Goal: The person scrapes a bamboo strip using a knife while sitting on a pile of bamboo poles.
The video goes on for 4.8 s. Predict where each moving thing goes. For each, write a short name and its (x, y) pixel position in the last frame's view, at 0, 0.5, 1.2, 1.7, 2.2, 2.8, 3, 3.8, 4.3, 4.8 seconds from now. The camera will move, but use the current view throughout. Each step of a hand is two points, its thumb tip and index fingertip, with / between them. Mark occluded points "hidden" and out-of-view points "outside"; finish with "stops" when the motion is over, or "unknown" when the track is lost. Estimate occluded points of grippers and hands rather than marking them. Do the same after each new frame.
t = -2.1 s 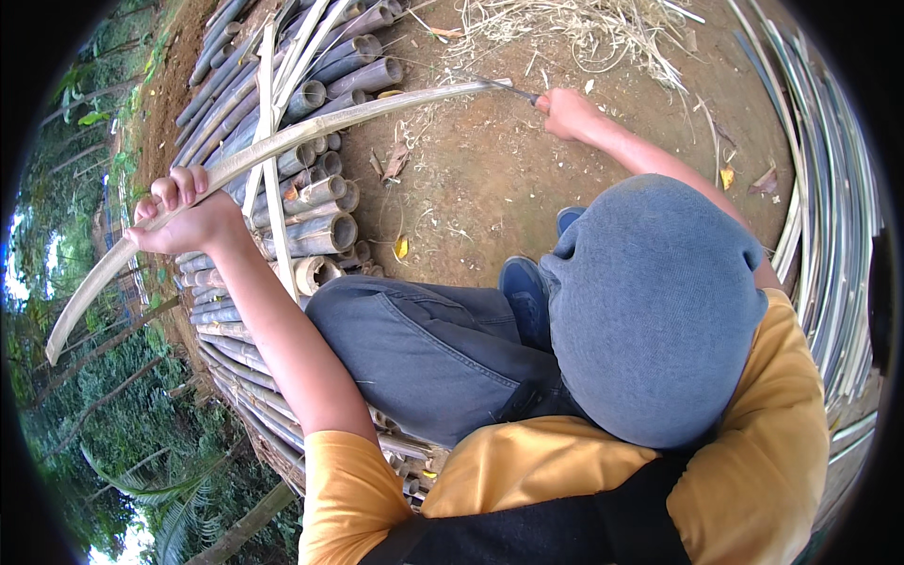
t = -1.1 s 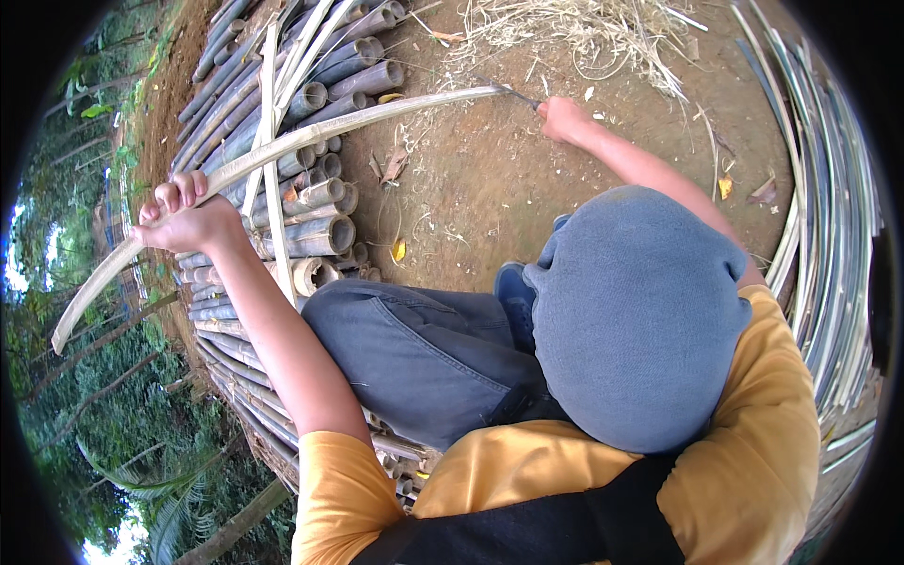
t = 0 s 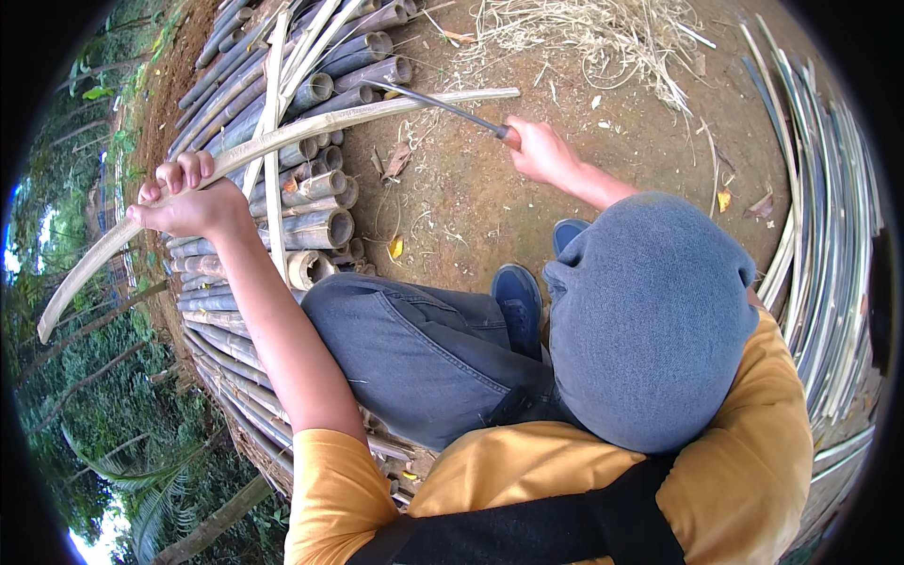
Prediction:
long flat bamboo strip: (280, 138) (276, 139) (261, 142) (240, 156) (238, 152) (239, 160) (243, 153) (240, 162) stops
knife with reddish wooden handle: (470, 117) (469, 106) (441, 104) (476, 94) (472, 89) (447, 91) (453, 98) (479, 94) (445, 90) (422, 98)
left hand: (125, 216)/(157, 190) (124, 214)/(157, 189) (114, 209)/(159, 187) (114, 212)/(162, 191) (102, 218)/(164, 191) (110, 218)/(165, 196) (113, 211)/(166, 191) stops
right hand: (517, 147)/(516, 143) (518, 135)/(522, 133) (503, 134)/(505, 131) (527, 114)/(531, 118) (527, 109)/(527, 110) (513, 109)/(514, 110) (512, 131)/(511, 125) (517, 110)/(522, 114) (517, 100)/(517, 104) (491, 105)/(492, 111)

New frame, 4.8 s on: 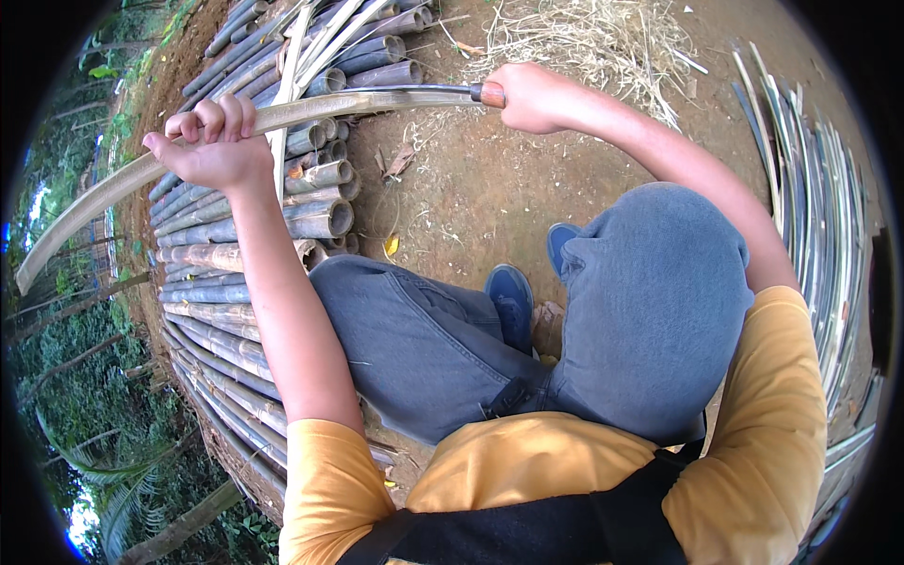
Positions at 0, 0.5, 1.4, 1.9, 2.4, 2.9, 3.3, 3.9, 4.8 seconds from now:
long flat bamboo strip: (275, 117) (283, 103) (286, 107) (293, 100) (295, 100) (307, 99) (316, 97) stops
knife with reddish wooden handle: (452, 89) (494, 92) (483, 94) (492, 94) (513, 100) (496, 110) (516, 106) (486, 112) (517, 115)
right hand: (515, 104)/(515, 109) (549, 123)/(548, 124) (535, 118)/(531, 120) (543, 124)/(542, 126) (554, 128)/(555, 131) (538, 140)/(534, 140) (541, 134)/(541, 137) (528, 142)/(525, 141) (549, 141)/(547, 139)

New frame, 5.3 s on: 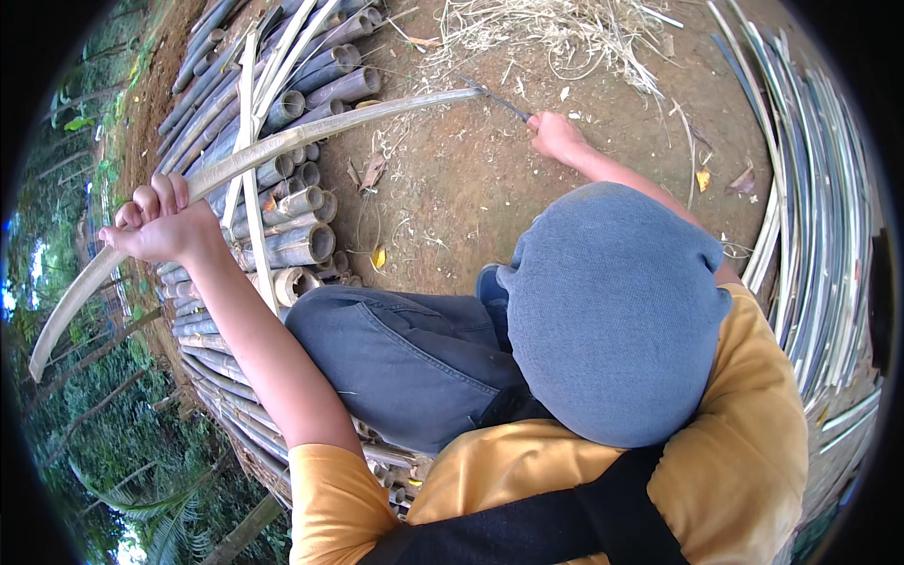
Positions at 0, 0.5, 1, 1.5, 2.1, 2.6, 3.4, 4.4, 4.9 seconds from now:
long flat bamboo strip: (254, 154) (252, 161) (249, 162) (252, 164) (246, 167) (247, 150) (248, 148) (243, 148) (235, 153)
knife with reddish wooden handle: (514, 110) (499, 115) (513, 115) (507, 115) (509, 116) (508, 119) (516, 119) (494, 108) (477, 104)
right hand: (528, 130)/(532, 132) (528, 141)/(533, 142) (536, 136)/(541, 140) (537, 134)/(542, 137) (534, 136)/(541, 138) (537, 146)/(541, 149) (534, 139)/(538, 141) (527, 137)/(530, 139) (510, 127)/(514, 131)

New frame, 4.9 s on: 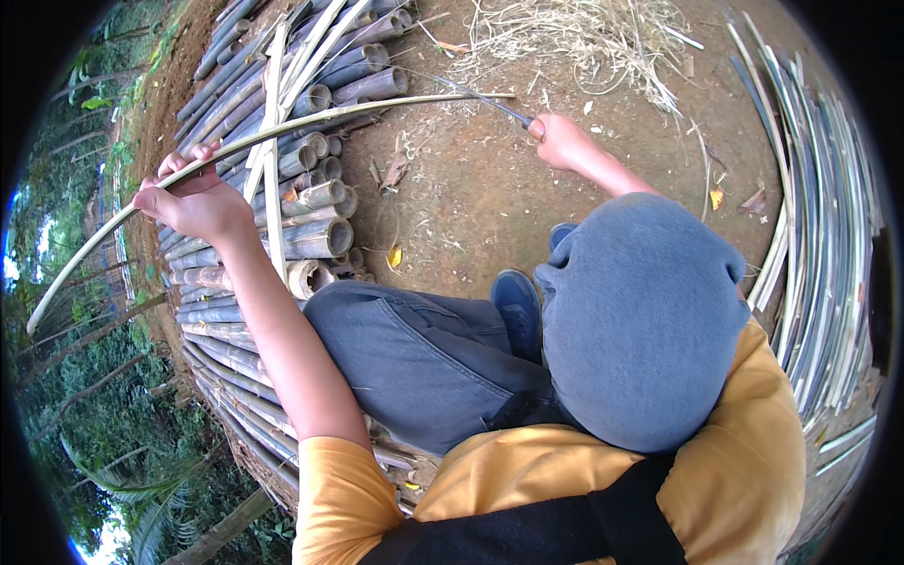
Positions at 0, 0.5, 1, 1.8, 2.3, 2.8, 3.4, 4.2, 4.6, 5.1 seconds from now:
long flat bamboo strip: (268, 134) (275, 133) (280, 134) (283, 133) (280, 135) (273, 137) (276, 133) (246, 129) (251, 111) (298, 96)
knife with reddish wooden handle: (507, 110) (495, 113) (485, 114) (524, 109) (505, 108) (520, 109) (531, 117) (548, 105) (568, 126) (558, 64)
left hand: (130, 208)/(164, 177) (140, 179)/(147, 179) (145, 172)/(150, 180) (144, 181)/(150, 183) (142, 183)/(148, 184) (144, 181)/(152, 184) (149, 177)/(151, 184) (170, 150)/(141, 168) (155, 131)/(158, 119) (171, 114)/(179, 107)
right hand: (538, 136)/(541, 140) (533, 145)/(536, 143) (522, 147)/(526, 147) (536, 130)/(540, 130) (531, 133)/(530, 133) (539, 132)/(545, 135) (551, 142)/(556, 145) (584, 130)/(585, 138) (610, 127)/(616, 126) (590, 51)/(596, 51)

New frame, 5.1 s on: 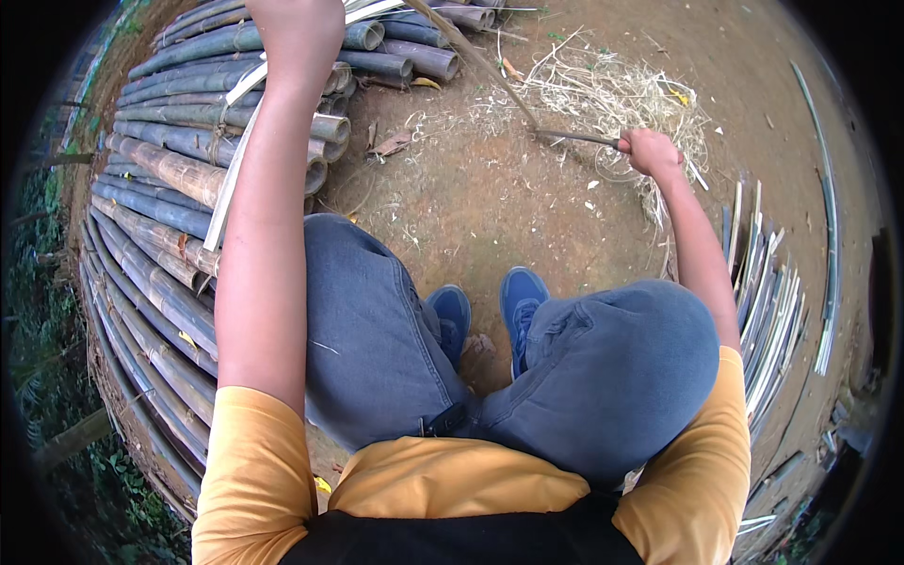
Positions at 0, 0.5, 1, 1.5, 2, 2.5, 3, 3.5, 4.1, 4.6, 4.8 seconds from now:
long flat bamboo strip: (438, 21) outside outside (245, 4) (241, 9) (233, 24) (258, 33) (248, 40) (301, 32) stops
knife with reddish wooden handle: (593, 138) (646, 140) (601, 57) (506, 81) (502, 77) (467, 83) (474, 93) (445, 86) (510, 104) (502, 106) (502, 110)
left hand: outside outside outside outside (167, 24)/outside (152, 36)/(218, 8) (154, 40)/(208, 19) (154, 41)/(205, 21) (181, 22)/(222, 9) stops
right hand: (626, 145)/(630, 147) (680, 147)/(688, 149) (629, 111)/(632, 105) (522, 157)/(531, 126) (519, 149)/(533, 124) (512, 152)/(523, 142) (503, 140)/(512, 145) (501, 130)/(512, 140) (536, 133)/(546, 149) (531, 146)/(537, 150) (534, 151)/(541, 150)

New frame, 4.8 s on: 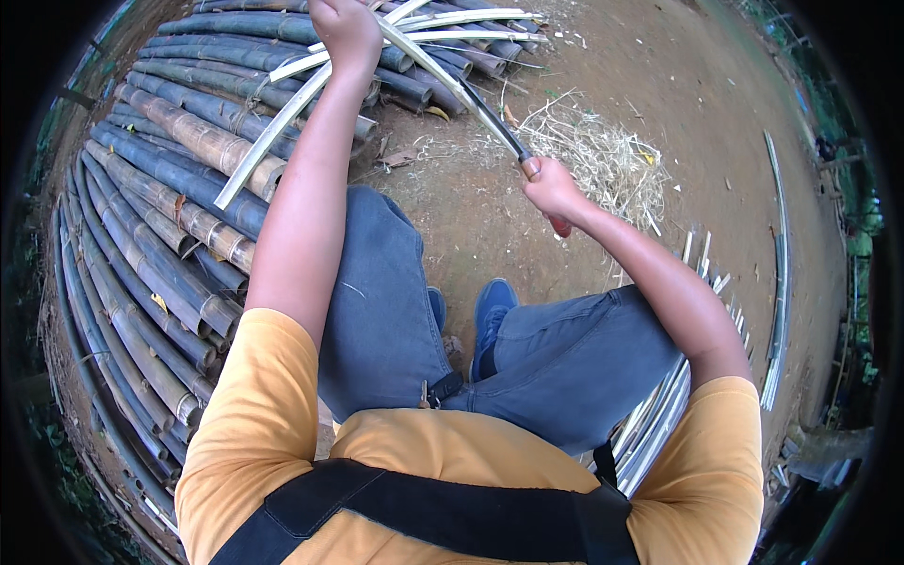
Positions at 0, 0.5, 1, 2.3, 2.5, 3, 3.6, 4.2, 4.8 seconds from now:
long flat bamboo strip: (403, 42) (374, 37) (382, 58) (390, 63) (394, 61) (403, 51) (405, 19) (468, 14) (596, 59)
knife with reddish wooden handle: (513, 143) (510, 147) (506, 144) (529, 177) (510, 160) (560, 185) (589, 139) (533, 46) (629, 73)
left hand: outside outside (265, 4)/(298, 9) outside/(297, 0) outside outside outside outside outside
right hand: (531, 178)/(536, 178) (530, 178)/(537, 183) (527, 175)/(534, 176) (539, 205)/(543, 210) (527, 192)/(530, 191) (570, 207)/(563, 205) (588, 157)/(598, 140) (490, 94)/(503, 68) (615, 26)/(620, 31)

